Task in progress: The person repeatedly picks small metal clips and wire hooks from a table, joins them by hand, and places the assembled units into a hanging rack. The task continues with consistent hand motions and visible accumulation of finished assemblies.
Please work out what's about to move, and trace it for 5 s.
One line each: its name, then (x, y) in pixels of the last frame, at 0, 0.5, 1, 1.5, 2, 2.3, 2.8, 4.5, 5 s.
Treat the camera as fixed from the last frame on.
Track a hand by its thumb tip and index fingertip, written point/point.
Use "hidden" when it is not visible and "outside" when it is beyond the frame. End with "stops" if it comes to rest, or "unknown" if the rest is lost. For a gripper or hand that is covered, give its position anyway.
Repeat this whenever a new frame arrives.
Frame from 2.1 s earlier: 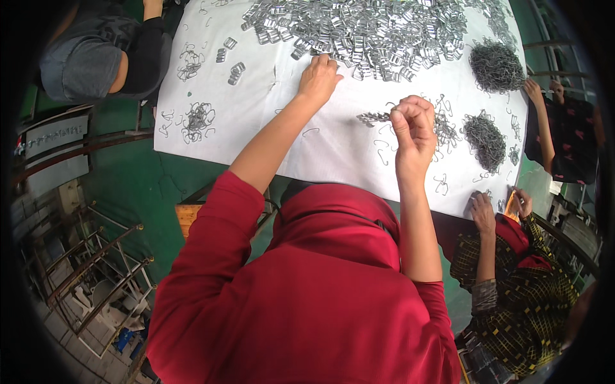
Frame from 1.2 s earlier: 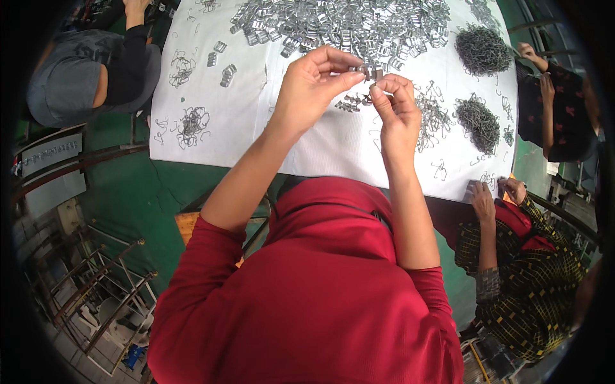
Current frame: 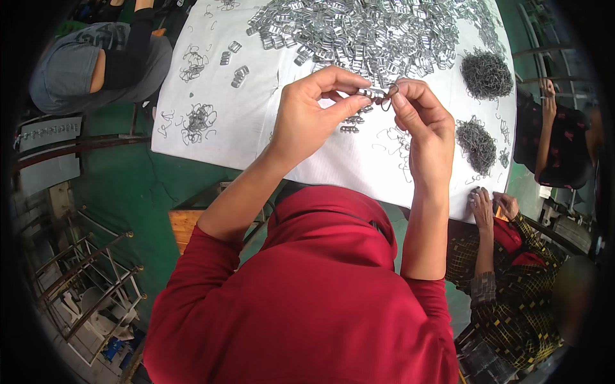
chain of metal clips and wire hooks: (357, 115) (374, 104) (371, 89) (377, 96) (375, 93) (360, 100) (319, 90) (292, 89) (164, 159)
slotted silver metal clip: hidden hidden hidden (350, 57) (384, 57) (388, 58) (330, 55) (277, 54) (146, 145)
dark wire hook: (389, 97) (400, 86) (403, 76) hidden hidden hidden hidden hidden hidden
left hand: (364, 101)/(365, 85) (362, 93)/(367, 79) (321, 70)/(316, 63) (347, 55)/(343, 43) (375, 66)/(378, 44) (371, 65)/(381, 42) (304, 60)/(310, 35) (260, 63)/(253, 42) (134, 171)/(121, 150)
right hand: (394, 97)/(391, 94) (400, 88)/(396, 82) (403, 83)/(404, 76) (393, 82)/(403, 81) (399, 80)/(410, 80) (386, 86)/(397, 78) (381, 137)/(386, 128) (355, 127)/(361, 126) (248, 122)/(249, 120)

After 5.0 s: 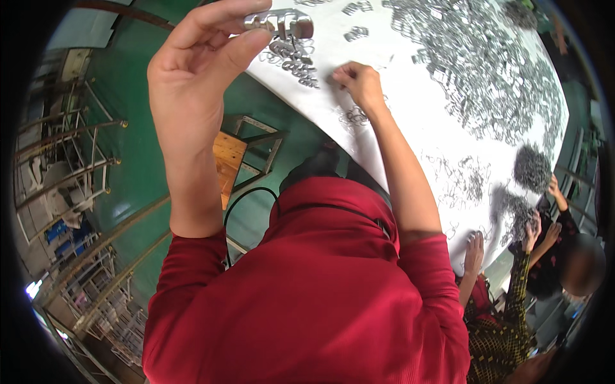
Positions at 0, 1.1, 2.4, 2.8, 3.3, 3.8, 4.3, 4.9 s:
chain of metal clips and wire hooks: (293, 56) (438, 81) (519, 106) (510, 97) (503, 90) (490, 94) (490, 91) (465, 92)
slotted silver metal clip: (281, 24) (458, 55) hidden hidden hidden hidden hidden hidden
slotted silver metal clip: hidden hidden hidden (469, 49) (532, 66) hidden hidden hidden
dark wire hook: hidden hidden (555, 106) (545, 93) hidden hidden hidden hidden
left hand: (237, 42)/(236, 6) (448, 53)/(455, 36) (416, 63)/(418, 50) (477, 47)/(467, 46) (524, 67)/(519, 57) (524, 57)/(527, 45) (521, 20)/(524, 13) (495, 13)/(501, 9)
right hand: (336, 76)/(337, 76) (425, 151)/(425, 150) (554, 110)/(552, 100) (543, 98)/(541, 96) (532, 88)/(529, 87) (509, 99)/(512, 91) (441, 149)/(444, 149) (432, 153)/(434, 153)

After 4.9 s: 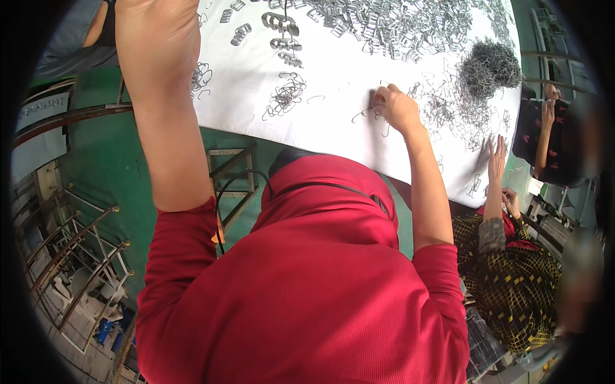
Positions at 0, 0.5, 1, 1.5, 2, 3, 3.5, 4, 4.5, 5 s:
chain of metal clips and wire hooks: (283, 34) (275, 37) (284, 14) outside outside outside (361, 6) outside outside outside
right hand: (377, 102)/(379, 100) (369, 113)/(371, 113) (374, 86)/(376, 85) outside unknown

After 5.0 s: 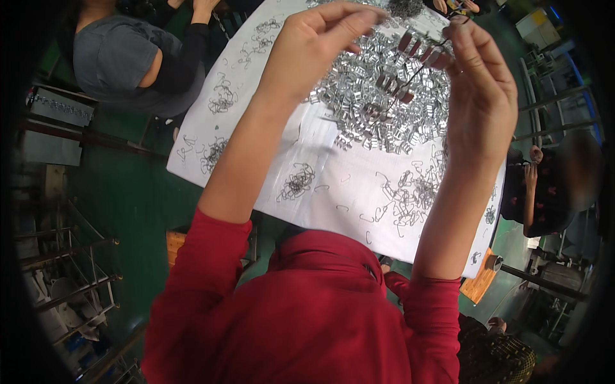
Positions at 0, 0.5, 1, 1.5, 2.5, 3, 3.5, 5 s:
chain of metal clips and wire hooks: (389, 94) (405, 105) (413, 135) (392, 134) (417, 157) (306, 226) (201, 282) (340, 266)
slotted silver metal clip: (425, 50) (452, 69) (465, 109) (437, 105) hidden hidden hidden hidden
dark wire hook: (455, 25) (485, 44) (506, 94) (479, 79) hidden hidden hidden hidden
left hand: (373, 23)/(379, 12) (326, 120)/(327, 117) (257, 134)/(255, 133) (290, 102)/(288, 102) (485, 54)/(487, 35) unknown
right hand: (469, 38)/(455, 20) (498, 64)/(484, 32) (512, 111)/(501, 83) (487, 101)/(475, 70) (480, 99)/(483, 79) (369, 230)/(370, 229) (361, 219)/(363, 217) (352, 279)/(358, 274)

